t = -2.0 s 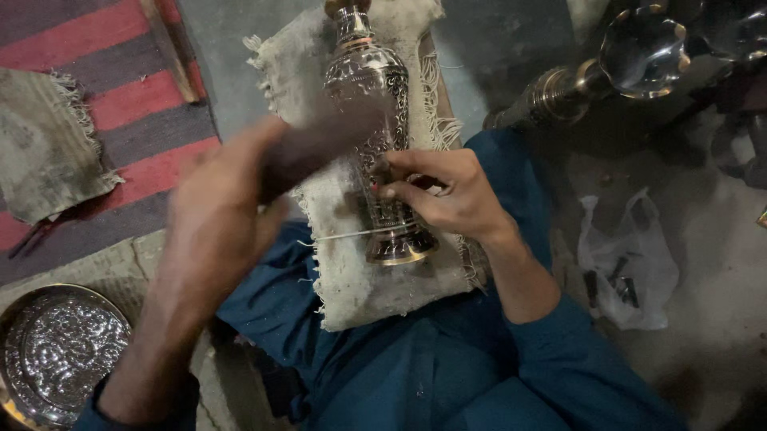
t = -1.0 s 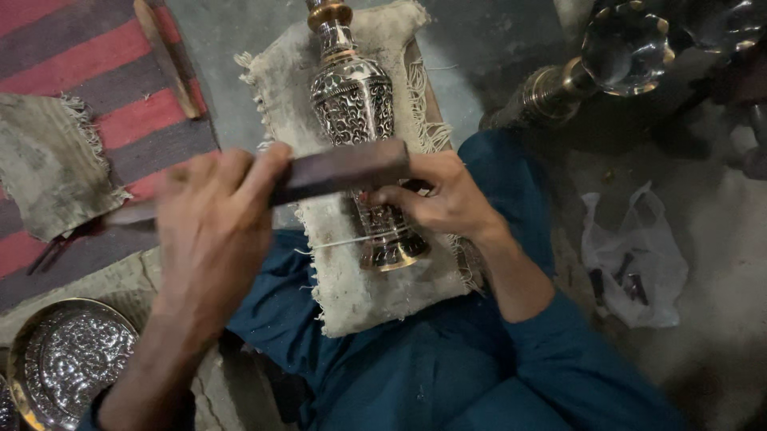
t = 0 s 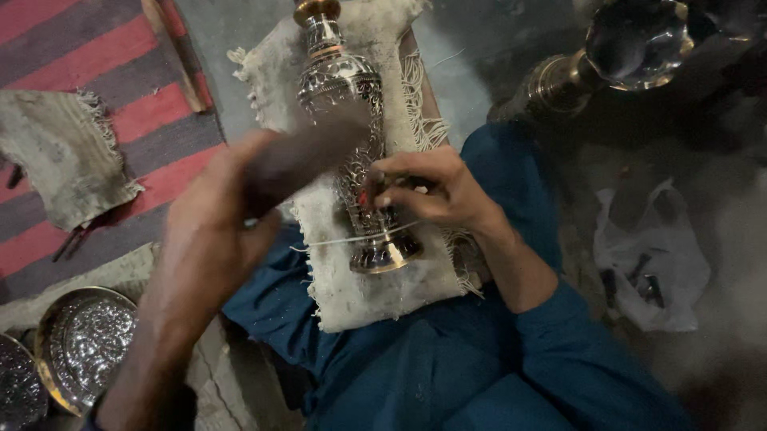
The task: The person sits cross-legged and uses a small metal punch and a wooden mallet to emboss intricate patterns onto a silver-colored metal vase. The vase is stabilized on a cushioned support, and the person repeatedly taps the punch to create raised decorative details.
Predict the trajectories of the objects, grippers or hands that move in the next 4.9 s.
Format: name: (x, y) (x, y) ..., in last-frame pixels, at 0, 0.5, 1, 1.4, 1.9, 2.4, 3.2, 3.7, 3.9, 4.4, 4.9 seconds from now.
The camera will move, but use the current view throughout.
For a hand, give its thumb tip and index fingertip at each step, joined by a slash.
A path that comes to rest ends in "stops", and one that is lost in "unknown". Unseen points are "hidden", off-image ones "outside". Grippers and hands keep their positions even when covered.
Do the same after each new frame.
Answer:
dark wooden mallet stick: (273, 174) (220, 275) (220, 272) (219, 263) (263, 208) (252, 198) (245, 253) (247, 258) (268, 251) (230, 226) (206, 216)
small metal punch: (374, 182) (344, 252) (351, 252) (358, 244) (373, 218) (422, 168) (435, 179) (344, 194) (333, 202) (344, 205) (336, 202)
engraved silver metal vase: (351, 126) (351, 126) (351, 126) (351, 126) (351, 126) (351, 126) (334, 135) stops
left hand: (264, 203)/(269, 151) (226, 310)/(201, 253) (229, 271)/(238, 227) (233, 254)/(246, 212) (253, 217)/(269, 187) (248, 246)/(235, 192) (412, 280)/(417, 267) (285, 239)/(266, 209) (281, 272)/(285, 233) (244, 233)/(216, 179) (222, 223)/(213, 170)
right hand: (382, 199)/(371, 181) (347, 268)/(337, 247) (356, 265)/(348, 250) (366, 255)/(360, 250) (378, 230)/(368, 221) (421, 176)/(413, 164) (430, 179)/(435, 158) (352, 214)/(340, 190) (337, 220)/(325, 196) (348, 220)/(335, 200) (342, 212)/(324, 192)

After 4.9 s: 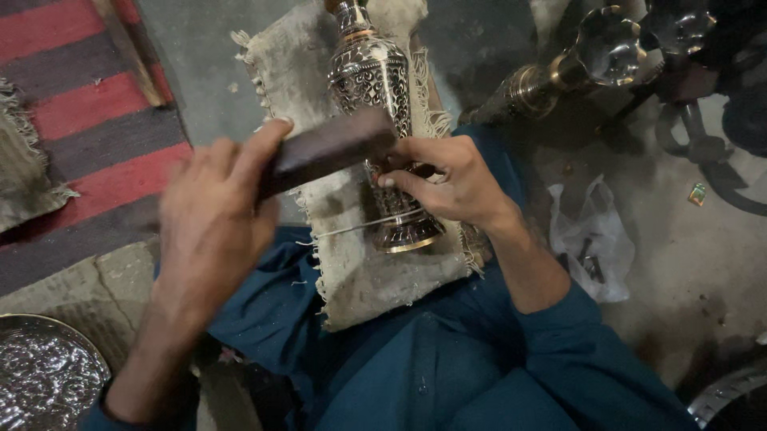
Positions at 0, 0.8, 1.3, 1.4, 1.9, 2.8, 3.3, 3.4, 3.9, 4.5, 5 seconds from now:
dark wooden mallet stick: (276, 170) (284, 153) (277, 151) (277, 143) (262, 195) (265, 232) stops
small metal punch: (385, 165) (387, 155) (386, 148) (386, 146) (473, 111) (450, 200) hidden hidden hidden (514, 158) (480, 65)
engraved silver metal vase: (374, 102) (374, 102) (374, 102) (374, 102) (374, 102) (381, 63) (382, 85) (385, 101) (380, 106) (377, 108) (371, 97)
left hand: (266, 191)/(276, 126) (281, 168)/(284, 106) (283, 169)/(285, 95) (276, 156)/(287, 92) (272, 219)/(258, 170) (383, 192)/(379, 177) (378, 205)/(377, 191) (381, 211)/(379, 192) (400, 260)/(411, 240) (455, 243)/(465, 222) (433, 231)/(441, 223)
right hand: (388, 176)/(376, 155) (391, 170)/(380, 145) (391, 166)/(384, 144) (392, 164)/(382, 139) (470, 105)/(466, 106) (439, 206)/(444, 175) (451, 215)/(445, 191) (454, 234)/(453, 210) (450, 243)/(444, 221) (509, 159)/(510, 143) (479, 68)/(479, 52)

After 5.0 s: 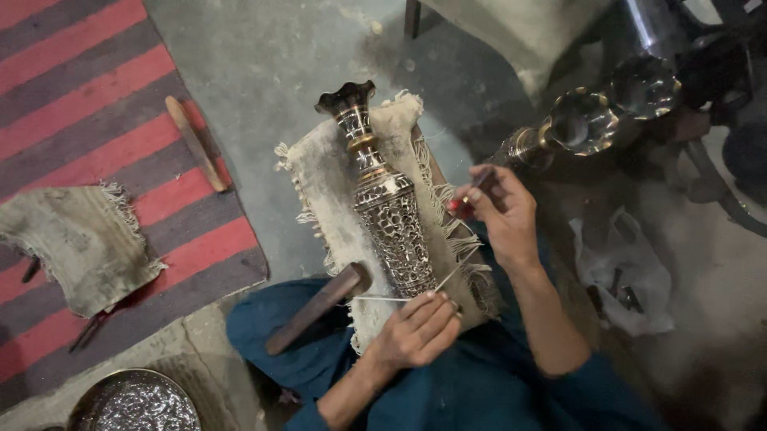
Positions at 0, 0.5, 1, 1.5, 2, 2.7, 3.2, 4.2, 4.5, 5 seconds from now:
dark wooden mallet stick: (318, 308) (318, 308) (290, 278) (315, 172) (277, 182) (285, 172) (320, 158) (301, 181) (301, 192) (279, 202)
small metal punch: (475, 187) (406, 183) (402, 184) (398, 182) (398, 182) (398, 183) (402, 182) (397, 195) hidden hidden
left hand: (449, 322)/(454, 318) (391, 310)/(387, 295) (309, 292)/(288, 265) (286, 182)/(326, 125) (281, 185)/(320, 136) (285, 177)/(321, 130) (284, 171)/(332, 113) (286, 206)/(296, 153) (280, 189)/(320, 153) (277, 200)/(312, 165)
right hand: (474, 190)/(473, 175) (400, 191)/(401, 176) (393, 189)/(399, 170) (389, 189)/(396, 169) (387, 191)/(394, 170) (388, 193)/(393, 167) (397, 187)/(401, 170) (390, 204)/(394, 185) stops

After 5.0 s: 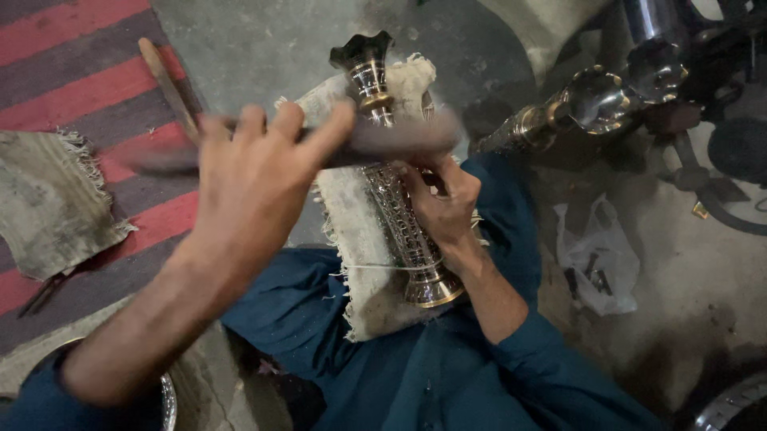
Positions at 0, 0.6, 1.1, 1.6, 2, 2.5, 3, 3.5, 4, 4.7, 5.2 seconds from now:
dark wooden mallet stick: (294, 147) (283, 142) (270, 132) (307, 170) (320, 131) (315, 168) (274, 169) (274, 170) (275, 164) (299, 218) (301, 161)
small metal punch: hidden hidden hidden (409, 168) (404, 168) hidden hidden hidden hidden (396, 131) (403, 133)
left hand: (297, 142)/(341, 105) (299, 136)/(345, 95) (313, 123)/(370, 84) (342, 198)/(321, 160) (300, 178)/(293, 102) (300, 177)/(326, 127) (276, 156)/(309, 123) (272, 160)/(312, 124) (277, 153)/(316, 119) (341, 226)/(322, 209) (303, 210)/(276, 147)
right hand: (403, 164)/(410, 148) (407, 162)/(406, 147) (412, 159)/(412, 148) (405, 173)/(404, 152) (394, 173)/(404, 155) (392, 177)/(397, 164) (396, 174)/(396, 156) (399, 172)/(402, 149) (402, 170)/(405, 153) (399, 145)/(390, 121) (405, 148)/(398, 121)

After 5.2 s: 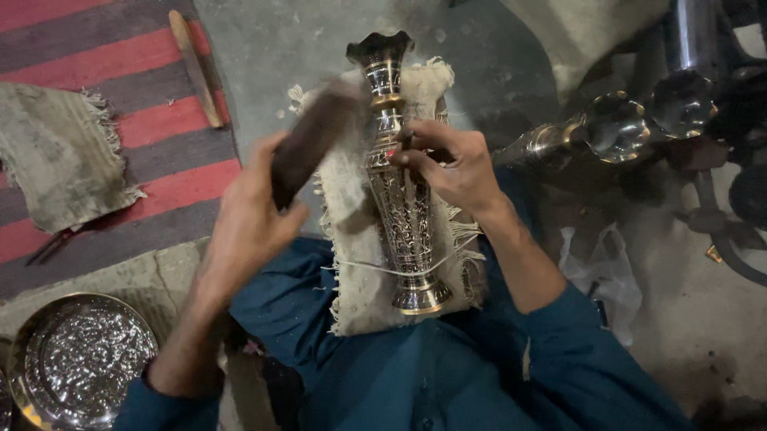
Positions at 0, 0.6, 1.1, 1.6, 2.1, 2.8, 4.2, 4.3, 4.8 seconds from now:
dark wooden mallet stick: (300, 156) (300, 158) (313, 134) (285, 141) (303, 127) (285, 232) (307, 145) (286, 164) (303, 145)
left hand: (295, 204)/(276, 139) (301, 178)/(309, 111) (294, 166)/(318, 106) (285, 148)/(316, 93) (286, 148)/(314, 89) (319, 238)/(286, 213) (289, 178)/(298, 124) stops
right hand: (405, 156)/(401, 128) (404, 157)/(399, 132) (406, 154)/(399, 133) (403, 156)/(394, 140) (403, 153)/(399, 138) (398, 159)/(390, 139) stops

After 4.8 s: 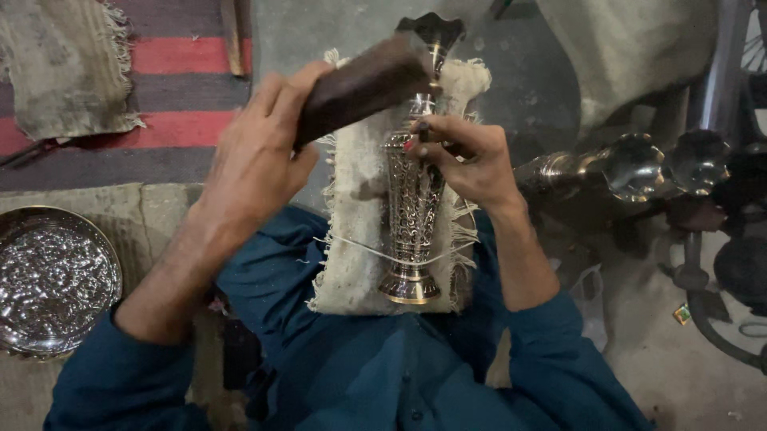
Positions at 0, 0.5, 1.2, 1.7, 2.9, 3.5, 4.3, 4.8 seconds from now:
dark wooden mallet stick: (324, 110) (330, 93) (310, 224) (310, 222) (310, 222) (304, 187) (318, 140) (323, 125)
small metal punch: (422, 132) (424, 129) (511, 127) (490, 155) (443, 161) (416, 143) (415, 151) (416, 141)
left hand: (301, 136)/(331, 80) (315, 126)/(334, 60) (325, 243)/(336, 194) (253, 302)/(256, 287) (232, 288)/(220, 275) (320, 215)/(297, 159) (295, 151)/(328, 100) (309, 151)/(325, 88)
right hand: (422, 144)/(415, 124) (423, 140)/(420, 117) (512, 118)/(509, 106) (485, 140)/(482, 137) (435, 174)/(434, 155) (408, 157)/(410, 126) (417, 157)/(412, 130) (418, 157)/(411, 134)

